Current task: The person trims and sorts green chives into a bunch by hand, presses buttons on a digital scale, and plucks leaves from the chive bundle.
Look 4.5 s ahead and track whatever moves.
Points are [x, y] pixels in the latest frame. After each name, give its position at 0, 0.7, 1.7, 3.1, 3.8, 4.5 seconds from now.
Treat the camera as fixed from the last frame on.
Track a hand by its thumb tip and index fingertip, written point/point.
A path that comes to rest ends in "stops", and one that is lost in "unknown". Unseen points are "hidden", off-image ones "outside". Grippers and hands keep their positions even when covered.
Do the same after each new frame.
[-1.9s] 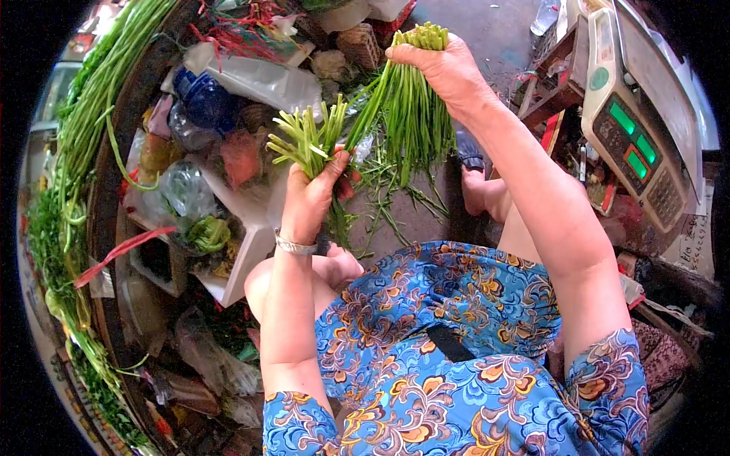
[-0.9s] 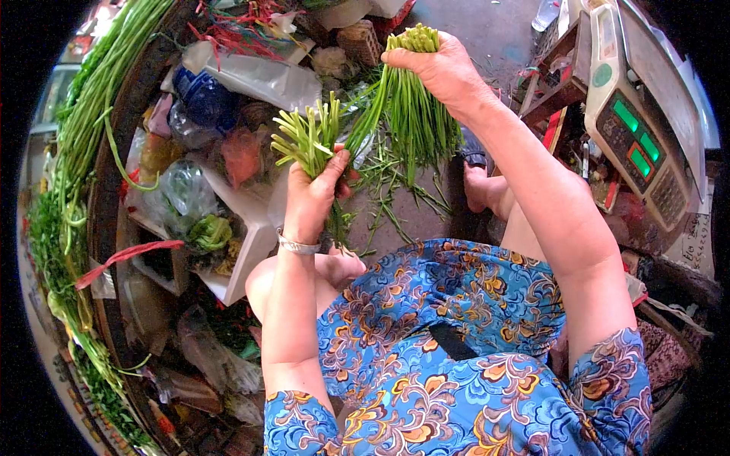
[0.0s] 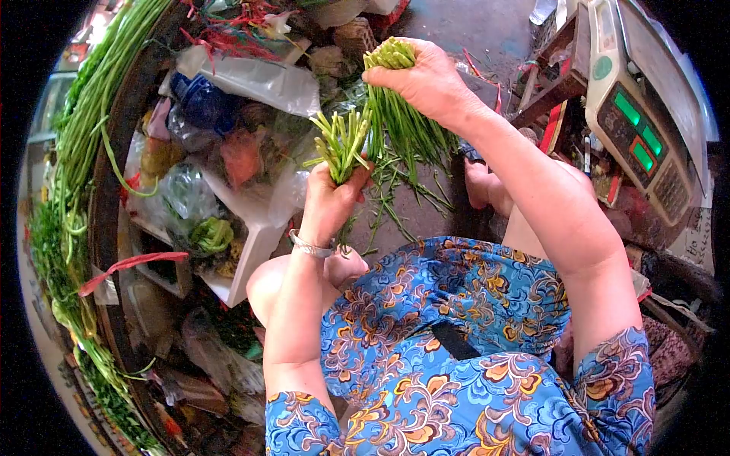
large bunch of green chives: [404, 112] [402, 125] [400, 110] [438, 63] [446, 61] [459, 51]
small bunch of green chives: [342, 169] [366, 171] [347, 168] [319, 168] [307, 166] [295, 164]
left hand: [369, 167]/[369, 160] [390, 176]/[386, 172] [379, 166]/[377, 165] [352, 163]/[351, 161] [333, 158]/[336, 159] [319, 158]/[319, 160]
right hand: [367, 77]/[375, 73] [361, 95]/[367, 88] [366, 75]/[371, 73] [437, 3]/[433, 4] outside outside

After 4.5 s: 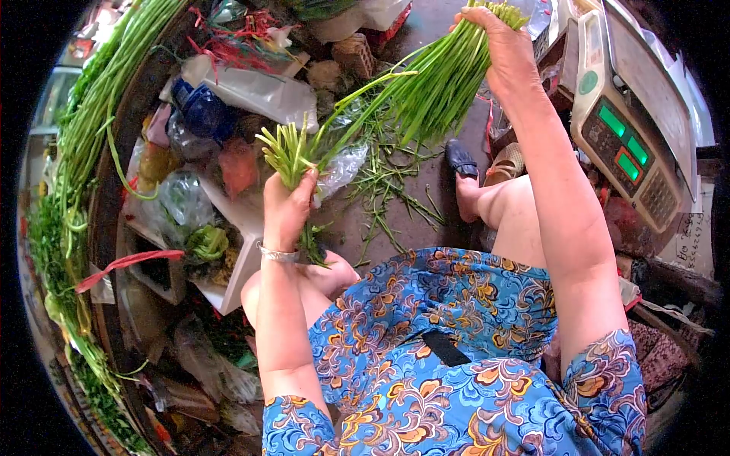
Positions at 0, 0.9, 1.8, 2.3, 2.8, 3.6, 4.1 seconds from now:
large bunch of green chives: [449, 71] [435, 85] [429, 91] [425, 94] [421, 97] [412, 107] [407, 114]
small bunch of green chives: [293, 176] [293, 175] [307, 178] [311, 180] [318, 181] [333, 183] [349, 186]
left hand: [316, 170]/[316, 172] [316, 169]/[319, 167] [329, 170]/[330, 166] [328, 173]/[330, 167] [333, 180]/[335, 168] [351, 182]/[352, 178] [360, 194]/[364, 181]
right hand: [468, 11]/[470, 12] [417, 34]/[418, 37] [405, 46]/[408, 47] [398, 51]/[401, 49] [391, 58]/[395, 52] [383, 70]/[389, 67] [377, 82]/[386, 78]

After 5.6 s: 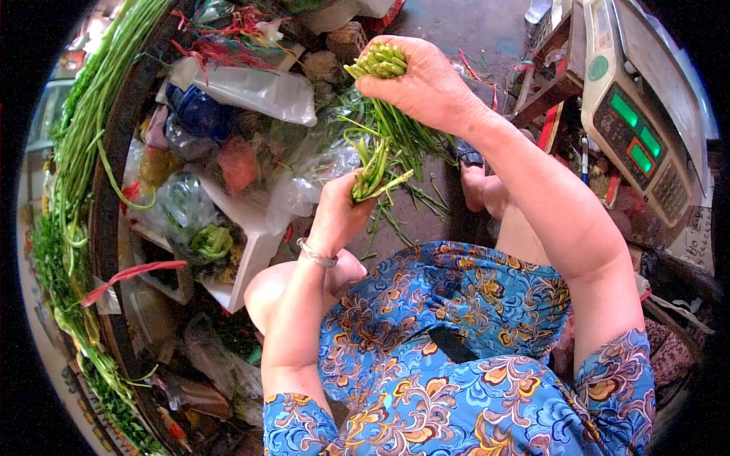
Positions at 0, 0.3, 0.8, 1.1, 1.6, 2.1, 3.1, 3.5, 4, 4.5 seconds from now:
large bunch of green chives: [398, 114] [395, 116] [396, 117] [394, 118] [376, 106] [370, 104] [369, 106] [377, 103] [430, 77] [420, 74]
small bunch of green chives: [368, 184] [370, 185] [378, 186] [378, 187] [388, 190] [388, 191] [391, 191] [388, 189] [272, 178] [231, 187]
left hand: [374, 196]/[376, 178] [376, 197]/[377, 179] [379, 199]/[381, 182] [379, 199]/[381, 185] [389, 201]/[390, 188] [389, 201]/[391, 187] [390, 201]/[393, 187] [387, 200]/[390, 188] [293, 158]/[298, 157] [237, 159]/[242, 155]
right hand: [361, 87]/[369, 75] [357, 88]/[365, 78] [352, 99]/[362, 86] [354, 100]/[360, 85] [348, 111]/[354, 93] [346, 115]/[351, 97] [346, 119]/[348, 100] [348, 106]/[349, 97] [445, 4]/[441, 6] [452, 2]/[440, 1]

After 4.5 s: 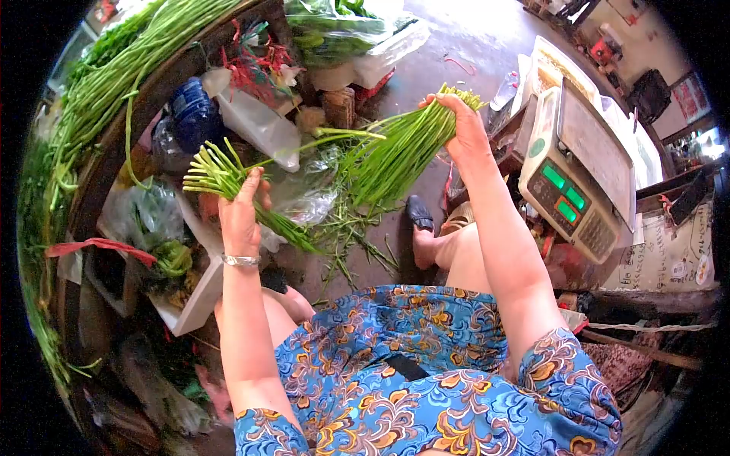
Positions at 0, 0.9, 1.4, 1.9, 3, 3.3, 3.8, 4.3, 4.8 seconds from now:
large bunch of green chives: [407, 144] [384, 164] [378, 194] [380, 199] [376, 186] [369, 194] [368, 186] [375, 195] [363, 197]
small bunch of green chives: [242, 194] [301, 178] [316, 190] [323, 192] [298, 191] [312, 194] [313, 191] [320, 204] [308, 205]
left hand: [255, 172]/[258, 170] [326, 173]/[321, 165] [340, 188]/[345, 176] [350, 188]/[350, 184] [322, 181]/[326, 178] [336, 191]/[340, 184] [339, 193]/[341, 188] [348, 195]/[350, 190] [333, 193]/[338, 187]
right hand: [442, 96]/[434, 94] [416, 107]/[411, 106] [396, 139]/[386, 135] [394, 150]/[378, 145] [356, 158]/[353, 146] [338, 177]/[338, 170] [346, 154]/[345, 145] [344, 158]/[346, 155] [338, 163]/[338, 155]

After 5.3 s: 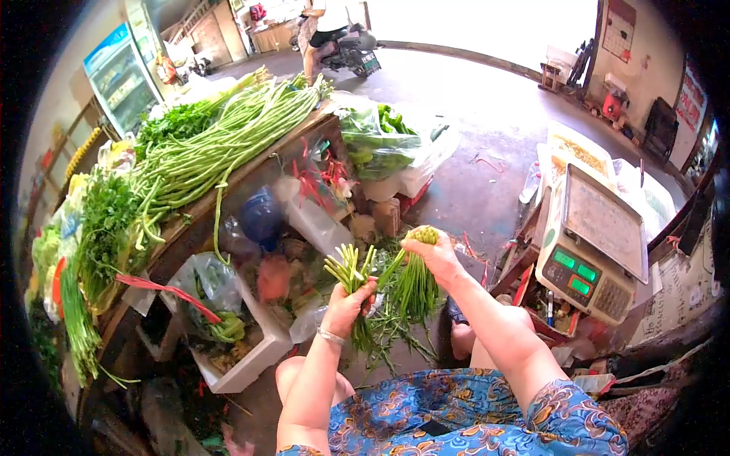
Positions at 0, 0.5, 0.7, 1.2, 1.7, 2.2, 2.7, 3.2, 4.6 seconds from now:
large bunch of green chives: [416, 276] [449, 250] [462, 241] [436, 256] [405, 290] [430, 262] [449, 248] [429, 263] [423, 274]
small bunch of green chives: [356, 294] [321, 292] [298, 295] [341, 287] [364, 289] [343, 293] [344, 293] [359, 284] [369, 298]
left hand: [373, 283]/[376, 282] [338, 278]/[336, 279] [308, 273]/[304, 274] [354, 269]/[363, 272] [385, 285]/[389, 288] [356, 283]/[360, 286] [358, 279]/[360, 275] [383, 281]/[381, 276] [390, 296]/[389, 293]
right hand: [405, 243]/[408, 239] [458, 208]/[461, 207] [482, 198]/[487, 197] [429, 227]/[431, 219] [380, 264]/[382, 260] [421, 227]/[425, 226] [446, 217]/[449, 214] [422, 229]/[424, 226] [416, 236]/[420, 235]

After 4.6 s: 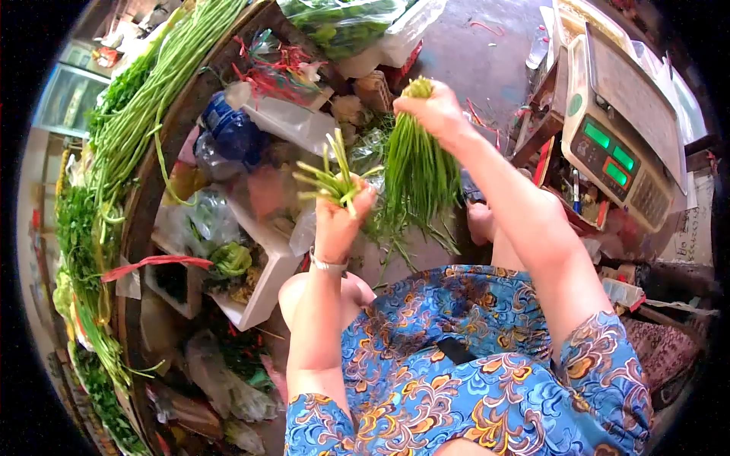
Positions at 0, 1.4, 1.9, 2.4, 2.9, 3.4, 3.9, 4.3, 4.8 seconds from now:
large bunch of green chives: [415, 153] [405, 157] [453, 113] [422, 138] [407, 156] [421, 152] [404, 170] [403, 175] [403, 179]
small bunch of green chives: [343, 198] [340, 194] [273, 222] [314, 178] [341, 175] [326, 184] [347, 171] [339, 173] [346, 175]
left hand: [371, 190]/[369, 187] [358, 177]/[361, 184] [266, 187]/[274, 190] [344, 168]/[339, 152] [361, 162]/[364, 162] [354, 165]/[350, 158] [375, 162]/[373, 157] [361, 158]/[364, 159] [374, 165]/[373, 162]
right hand: [396, 105]/[402, 103] [384, 115]/[388, 112] [469, 57]/[471, 54] [414, 95]/[413, 91] [391, 112]/[392, 104] [407, 99]/[411, 96] [378, 127]/[383, 127] [377, 135]/[384, 135] [379, 139]/[380, 139]

